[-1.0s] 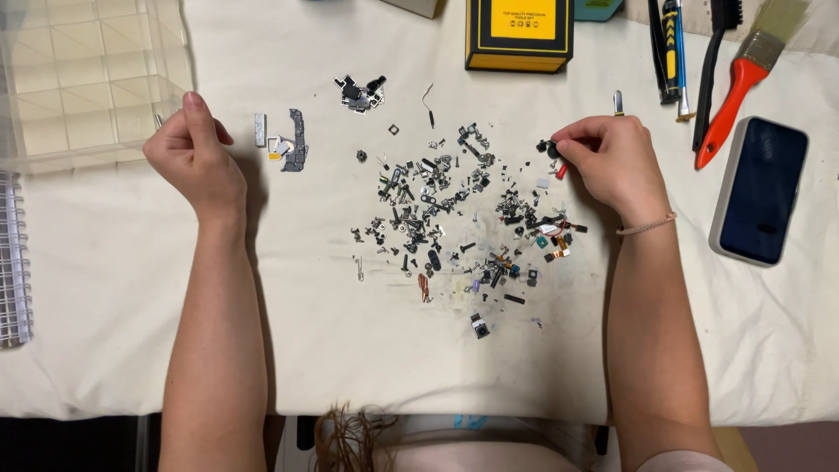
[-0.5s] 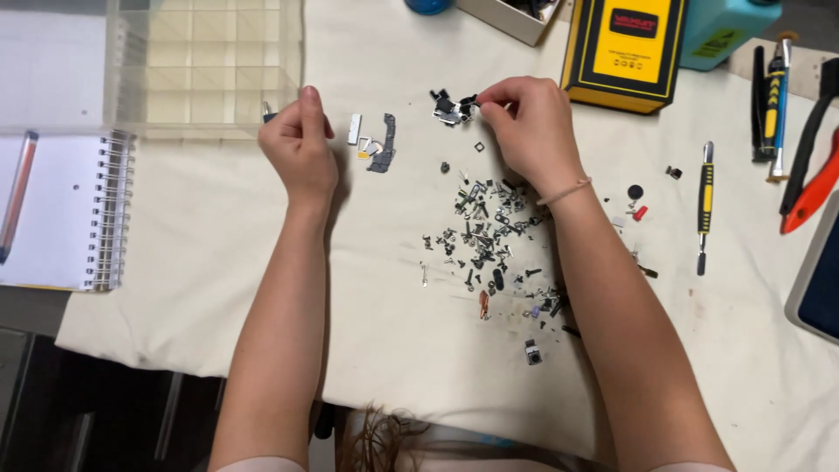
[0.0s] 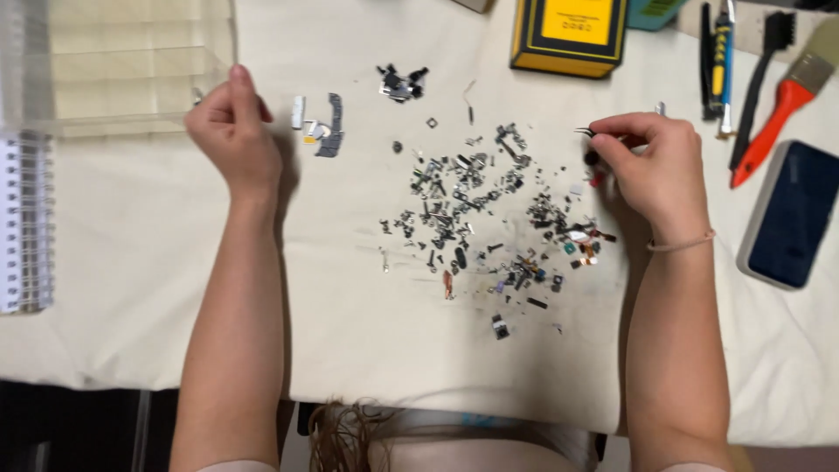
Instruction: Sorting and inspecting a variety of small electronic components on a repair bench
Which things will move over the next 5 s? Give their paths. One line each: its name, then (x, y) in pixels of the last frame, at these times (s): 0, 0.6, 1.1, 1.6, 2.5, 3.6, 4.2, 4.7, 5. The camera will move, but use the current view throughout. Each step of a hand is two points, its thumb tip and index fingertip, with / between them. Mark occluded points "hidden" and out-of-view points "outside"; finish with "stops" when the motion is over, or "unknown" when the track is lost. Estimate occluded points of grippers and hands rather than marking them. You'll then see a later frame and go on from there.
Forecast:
black curved tweezers: (596, 134) (625, 150) (610, 155) (623, 155) (527, 137) (486, 172) (487, 172) (485, 168) (493, 172)
round black and silver disc: (591, 157) (591, 157) (592, 160) (602, 161) (409, 78) stops
left hand: (234, 68)/(265, 123) (230, 69)/(246, 133) (226, 68)/(241, 134) (226, 68)/(246, 133) (236, 69)/(260, 128) (453, 189)/(448, 147) (422, 169)/(428, 160) stops
right hand: (599, 137)/(592, 129) (629, 154)/(621, 153) (633, 158)/(613, 162) (636, 155)/(626, 161) (515, 142)/(508, 130) (459, 176)/(455, 163) (456, 162)/(449, 155) stops

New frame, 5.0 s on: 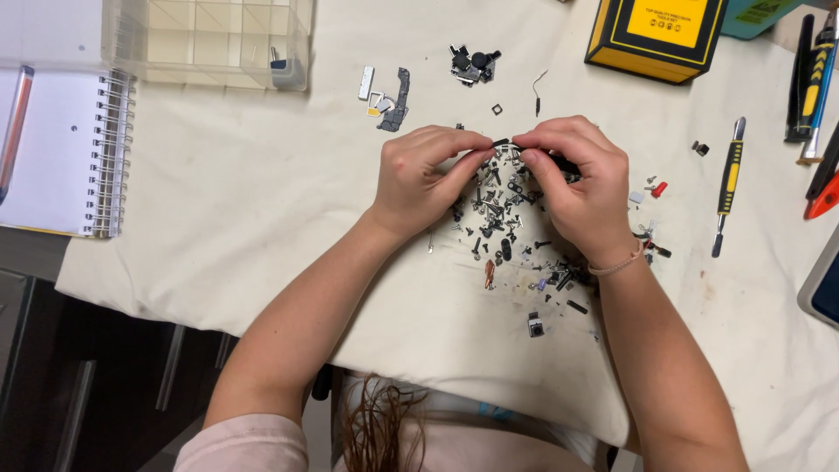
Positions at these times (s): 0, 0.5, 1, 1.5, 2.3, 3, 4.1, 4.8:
black curved tweezers: (558, 160) (537, 154) (661, 95) (563, 155) (636, 117) (760, 138) (627, 145) (669, 189)
short black strip: (499, 143) (499, 147) (642, 99) stops
small silver metal bracket: hidden hidden hidden hidden (609, 107) (640, 108) stops
left hand: (483, 147)/(492, 145) (486, 151)/(498, 144) (322, 32)/(330, 57) (346, 36)/(349, 67) (344, 32)/(347, 62) (342, 31)/(343, 59) stops
right hand: (524, 145)/(519, 138) (518, 151)/(515, 140) (665, 102)/(661, 88) (542, 153)/(533, 143) (626, 114)/(621, 107) (756, 142)/(753, 130) (611, 141)/(604, 128) (667, 194)/(652, 190)

